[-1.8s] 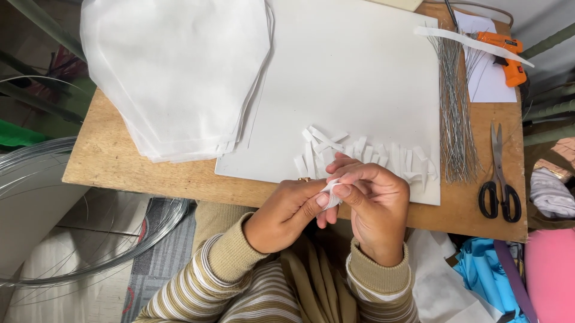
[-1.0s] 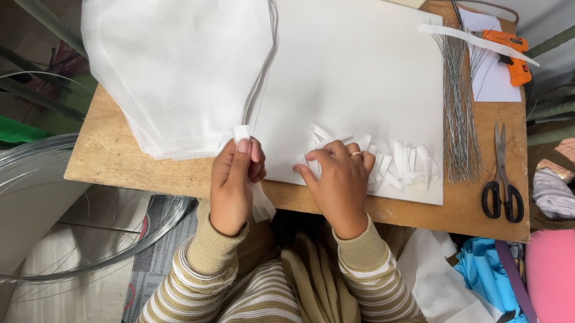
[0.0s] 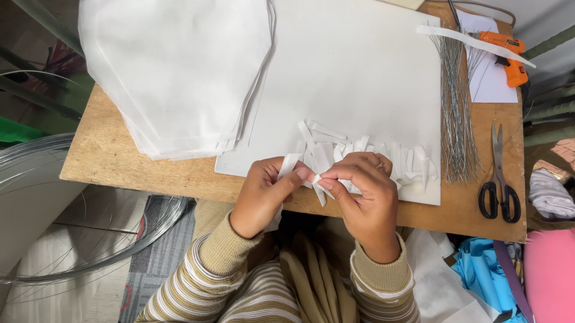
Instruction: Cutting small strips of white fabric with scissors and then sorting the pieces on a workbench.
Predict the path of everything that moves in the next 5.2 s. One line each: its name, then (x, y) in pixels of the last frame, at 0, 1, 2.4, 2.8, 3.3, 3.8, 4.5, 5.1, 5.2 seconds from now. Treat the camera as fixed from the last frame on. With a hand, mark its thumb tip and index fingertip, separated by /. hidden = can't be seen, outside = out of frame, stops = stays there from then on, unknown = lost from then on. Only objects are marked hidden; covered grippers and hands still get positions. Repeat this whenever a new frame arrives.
bunch of white fabric strips: (287, 170) (290, 171) (287, 162) (319, 170) (322, 177) (322, 177) (241, 154) (205, 152) (222, 157)
white fabric strip: (318, 187) (332, 186) (374, 221) (347, 215) (331, 188) hidden hidden hidden hidden
left hand: (308, 171)/(312, 180) (319, 168)/(313, 178) (315, 162)/(306, 178) (327, 188)/(351, 181) (319, 193)/(360, 183) (332, 184)/(356, 186) (208, 108)/(234, 141) (213, 153)/(247, 187) (234, 158)/(255, 192)
right hand: (321, 176)/(322, 178) (370, 209)/(358, 159) (433, 276)/(437, 281) (352, 215)/(345, 212) (334, 201)/(334, 207) (328, 201)/(329, 207) (300, 243)/(292, 241) (294, 176)/(296, 177) (293, 170)/(295, 175)

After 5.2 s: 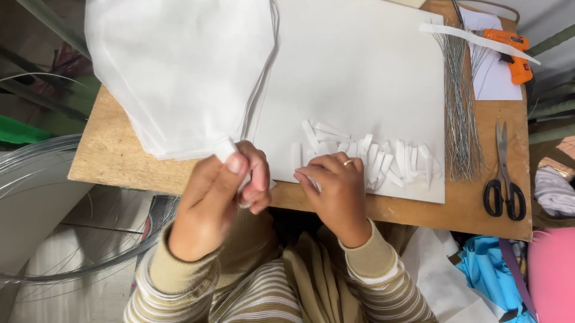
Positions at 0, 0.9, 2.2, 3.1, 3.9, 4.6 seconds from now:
bunch of white fabric strips: (230, 157) (321, 210) (333, 195) (328, 188) (329, 174) (333, 198)
white fabric strip: hidden (362, 173) (363, 181) (356, 181) (372, 179) (373, 193)
left hand: (242, 158)/(262, 191) (340, 191)/(342, 187) (365, 187)/(363, 180) (352, 180)/(351, 183) (318, 176)/(352, 149) (358, 208)/(359, 203)
right hand: (297, 170)/(300, 175) (350, 193)/(348, 189) (355, 180)/(369, 184) (367, 175)/(362, 176) (401, 176)/(393, 180) (414, 176)/(406, 179)

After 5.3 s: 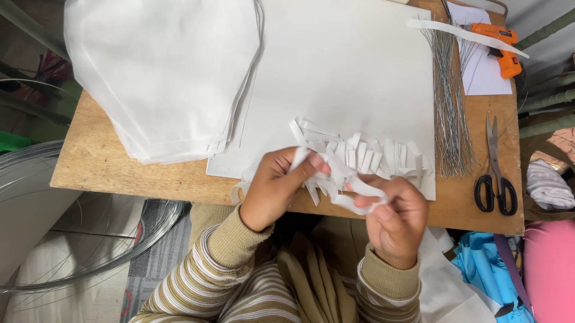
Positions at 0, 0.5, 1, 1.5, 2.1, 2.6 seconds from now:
bunch of white fabric strips: (299, 160) (267, 157) (322, 186) (330, 178) (314, 180) (248, 178)
white fabric strip: (355, 196) (312, 202) (374, 192) (339, 203) hidden hidden
left hand: (324, 156)/(326, 168) (289, 138)/(298, 142) (345, 187)/(353, 183) (329, 189)/(364, 180) (311, 162)/(334, 180) (237, 145)/(261, 170)
right hand: (377, 207)/(377, 203) outside (378, 192)/(376, 194) (340, 196)/(337, 204) (314, 202)/(328, 184) (309, 202)/(314, 194)

